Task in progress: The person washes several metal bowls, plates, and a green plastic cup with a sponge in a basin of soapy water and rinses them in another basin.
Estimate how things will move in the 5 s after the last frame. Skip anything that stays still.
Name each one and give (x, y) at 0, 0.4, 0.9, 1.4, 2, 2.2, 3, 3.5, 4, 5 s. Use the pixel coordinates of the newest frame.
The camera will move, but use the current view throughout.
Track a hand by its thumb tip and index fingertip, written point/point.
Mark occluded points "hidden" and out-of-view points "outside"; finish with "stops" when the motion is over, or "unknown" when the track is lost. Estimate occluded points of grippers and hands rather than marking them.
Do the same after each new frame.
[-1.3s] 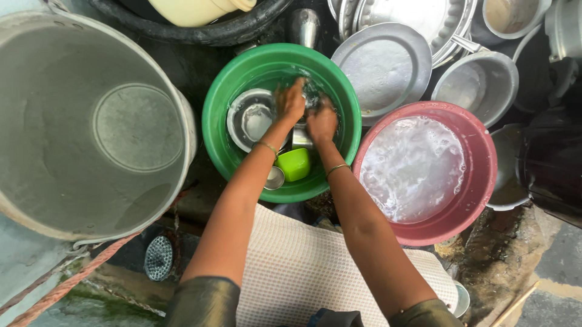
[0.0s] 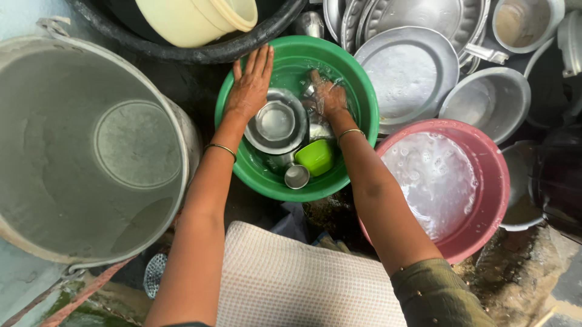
small steel cup: (312, 92) (311, 93) (310, 95) (333, 106) hidden hidden hidden (317, 121) (321, 107) (330, 107)
wide-rimmed steel bowl: (275, 121) (275, 121) (275, 121) (275, 121) (277, 119) (282, 116) (275, 111) (276, 103) stops
left hand: (257, 81)/(269, 47) (260, 87)/(266, 44) (299, 79)/(304, 83) (325, 93)/(324, 88) (305, 110)/(305, 95) (302, 116)/(300, 102) (289, 127)/(291, 110) (323, 102)/(319, 104) (320, 83)/(317, 90) (282, 96)/(284, 84)
right hand: (315, 96)/(315, 68) (311, 102)/(316, 95) (308, 101)/(308, 97) (313, 111)/(323, 103) (325, 116)/(317, 102) (321, 108)/(313, 105) (327, 103)/(331, 101) (324, 107)/(314, 107) (318, 104)/(315, 109) (347, 98)/(325, 105)

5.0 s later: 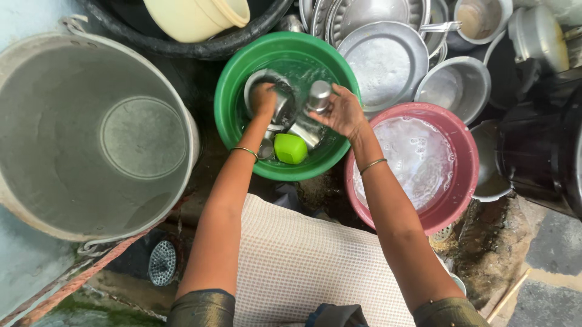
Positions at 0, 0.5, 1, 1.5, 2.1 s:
left hand: (274, 93)/(275, 82) (265, 90)/(268, 87) (278, 120)/(276, 105) (264, 74)/(278, 78) (281, 92)/(288, 92)
right hand: (334, 86)/(314, 95) (500, 100)/(513, 74) (562, 156)/(578, 127) (282, 101)/(278, 71) (291, 94)/(291, 83)

